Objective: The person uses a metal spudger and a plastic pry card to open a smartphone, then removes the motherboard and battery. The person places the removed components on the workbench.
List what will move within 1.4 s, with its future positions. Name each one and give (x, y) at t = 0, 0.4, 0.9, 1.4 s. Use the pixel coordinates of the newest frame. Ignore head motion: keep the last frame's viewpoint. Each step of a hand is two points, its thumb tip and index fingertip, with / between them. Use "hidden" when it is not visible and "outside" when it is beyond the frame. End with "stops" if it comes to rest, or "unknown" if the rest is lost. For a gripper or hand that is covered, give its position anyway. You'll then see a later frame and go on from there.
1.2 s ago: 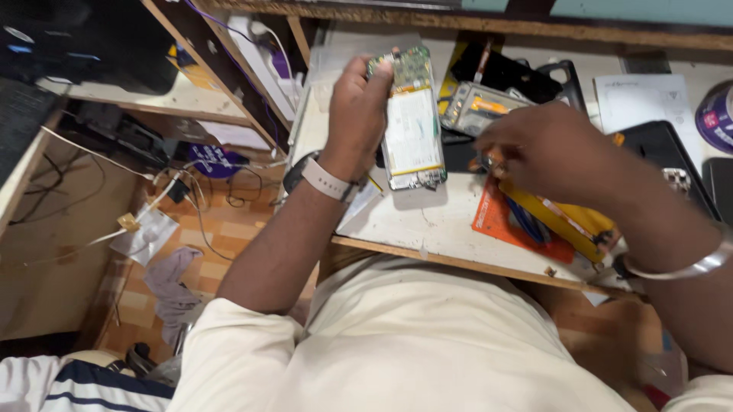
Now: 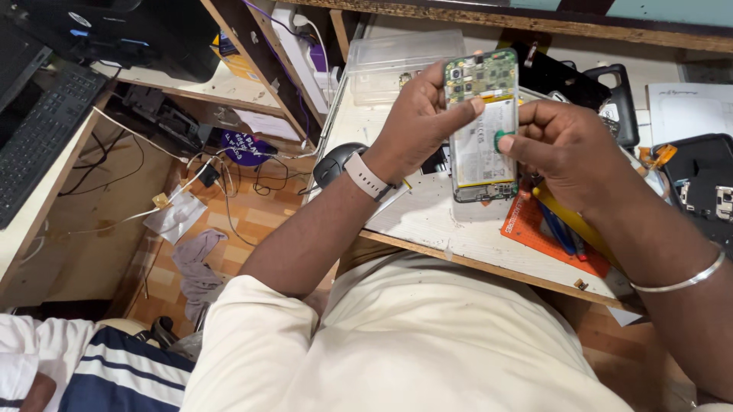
opened smartphone: (482, 126) (483, 107) (512, 99) (497, 116)
green plastic pry pick: (503, 141) (512, 117) hidden hidden
left hand: (482, 108)/(482, 78) (483, 111)/(476, 89) (479, 91)/(471, 74) (463, 88)/(459, 81)
right hand: (502, 144)/(492, 132) (471, 162)/(522, 89) (527, 121)/(490, 87) (531, 112)/(477, 119)

